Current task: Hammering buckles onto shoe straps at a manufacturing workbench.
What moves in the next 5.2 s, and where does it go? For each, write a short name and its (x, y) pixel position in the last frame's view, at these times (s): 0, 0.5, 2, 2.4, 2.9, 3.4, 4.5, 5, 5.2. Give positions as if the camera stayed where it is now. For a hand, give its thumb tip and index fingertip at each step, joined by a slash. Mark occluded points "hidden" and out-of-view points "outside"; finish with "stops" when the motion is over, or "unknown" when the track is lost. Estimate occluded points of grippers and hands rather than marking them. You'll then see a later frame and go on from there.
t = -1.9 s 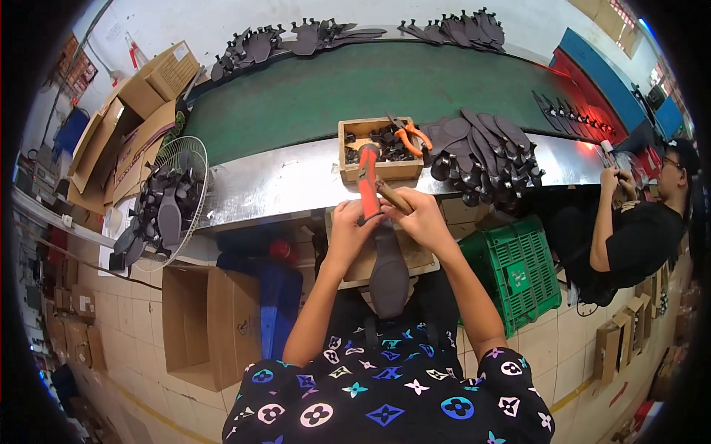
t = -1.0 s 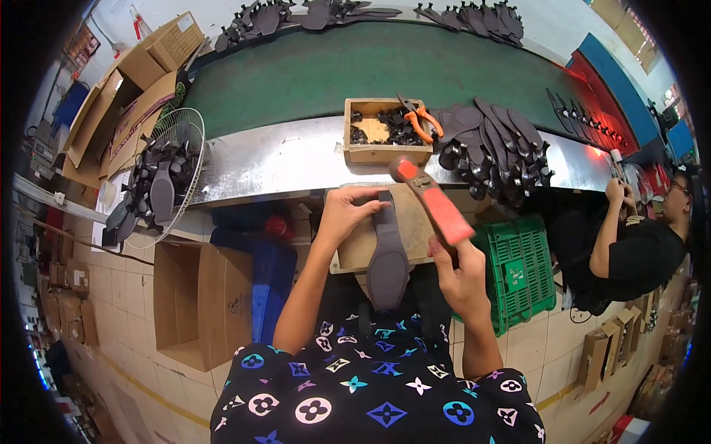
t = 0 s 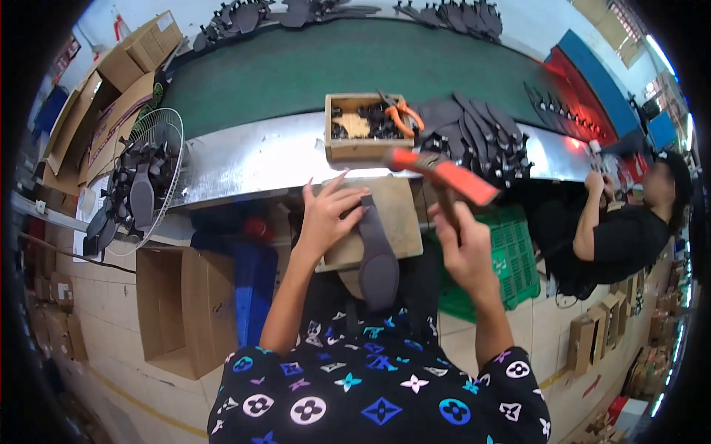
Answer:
red-headed hammer with wooden handle: (443, 186) (377, 232) (377, 232) (377, 232) (377, 232) (377, 232) (448, 267) (481, 273) (476, 260)
dark gray heeled shoe sole: (377, 255) (393, 325) hidden hidden hidden hidden hidden hidden hidden
left hand: (364, 214)/(364, 197) (406, 293)/(412, 306) (193, 164)/(178, 155) (304, 172)/(300, 158) (319, 180)/(321, 167) (318, 150)/(320, 142) (372, 217)/(334, 180) (364, 128)/(367, 122) (356, 122)/(357, 113)
right hand: (437, 218)/(436, 210) (397, 268)/(384, 251) (456, 229)/(439, 228) (488, 239)/(473, 236) (485, 236)/(470, 233) (471, 148)/(483, 139) (447, 279)/(444, 293) (461, 281)/(462, 286) (458, 268)/(457, 263)

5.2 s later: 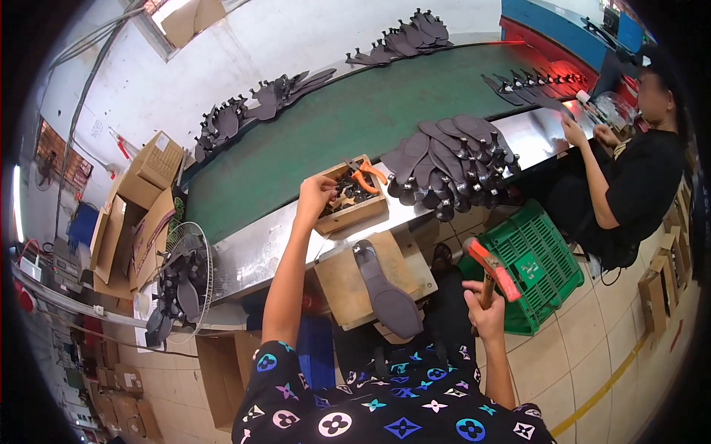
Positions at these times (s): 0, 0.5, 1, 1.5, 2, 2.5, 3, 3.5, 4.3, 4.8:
red-headed hammer with wooden handle: (490, 276) (439, 215) (416, 236) (440, 237) (428, 250) (419, 227) (353, 232) (346, 245) (375, 263) (392, 249)
small black heel tip: hidden hidden (376, 307) (381, 290) (384, 287) (389, 270) (360, 247) hidden hidden hidden
left hand: (336, 194)/(335, 186) (341, 219)/(334, 208) (373, 318)/(368, 313) (383, 310)/(372, 284) (370, 297)/(371, 281) (370, 270)/(354, 249) (366, 255)/(359, 244) (363, 258)/(360, 247) (374, 271)/(330, 229) (369, 262)/(367, 246)
right hand: (466, 293)/(466, 288) (409, 254)/(405, 236) (381, 303)/(378, 291) (389, 302)/(398, 289) (391, 297)/(394, 283) (395, 277)/(395, 267) (366, 248)/(367, 238) (368, 258)/(366, 242) (412, 287)/(410, 269) (410, 262)/(408, 249)

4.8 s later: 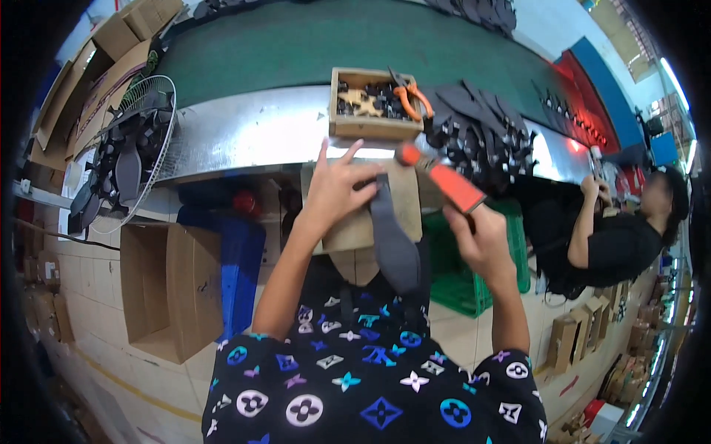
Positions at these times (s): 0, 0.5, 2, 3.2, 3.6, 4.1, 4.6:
red-headed hammer with wooden handle: (449, 189) (382, 210) (416, 214) (430, 240) (449, 268) (500, 205) (489, 180)
dark gray heeled shoe sole: (390, 238) (395, 316) (509, 252) stops
small black heel tip: hidden hidden hidden hidden hidden (377, 96) (420, 205)
left hand: (380, 188)/(383, 169) (407, 289)/(400, 294) (409, 224)/(401, 182) (357, 180)/(334, 154) (371, 94)/(373, 91) (376, 96)/(375, 92) (407, 228)/(422, 222)
right hand: (447, 209)/(449, 195) (394, 235)/(391, 209) (515, 243)/(518, 245) (432, 261)/(438, 264) (430, 281)/(430, 283) (463, 219)/(456, 206) (430, 223)/(421, 206)

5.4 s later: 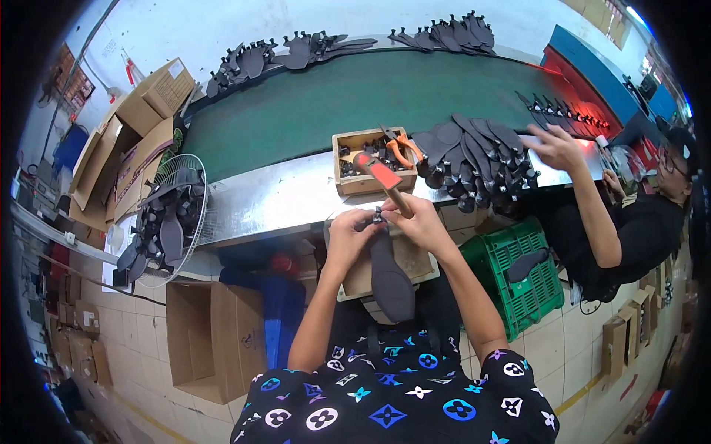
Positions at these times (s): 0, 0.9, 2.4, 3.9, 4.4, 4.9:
red-headed hammer with wooden handle: (386, 181) (397, 224) (377, 253) (377, 253) (378, 254) (378, 224)
dark gray heeled shoe sole: (389, 274) (391, 274) (404, 352) hidden hidden hidden
dark gray heeled shoe sole: hidden hidden hidden (455, 132) (304, 219) (346, 262)
small black heel tip: (378, 215) hidden (404, 301) hidden hidden hidden
left hand: (379, 229)/(376, 215) (377, 233)/(379, 218) (402, 318)/(411, 325) (276, 210)/(248, 183) (298, 207)/(290, 191) (339, 248)/(350, 232)
right hand: (385, 216)/(387, 209) (416, 256)/(419, 237) (407, 279)/(395, 266) (472, 101)/(467, 107) (403, 271)/(421, 232) (396, 252)/(420, 235)

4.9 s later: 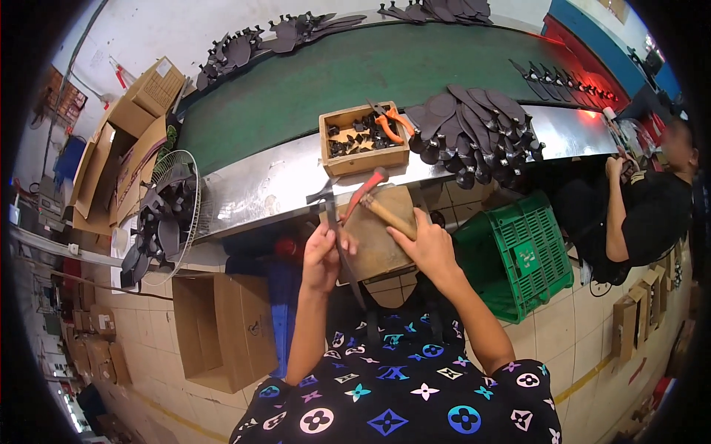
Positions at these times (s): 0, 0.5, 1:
red-headed hammer with wooden handle: (374, 204) (385, 174) (489, 307)
dark gray heeled shoe sole: (339, 246) (343, 215) (361, 235)
left hand: (330, 232)/(342, 215) (337, 194)/(340, 182) (352, 169)/(348, 157)
right hand: (393, 233)/(418, 214) (396, 204)/(418, 197) (464, 265)/(464, 257)

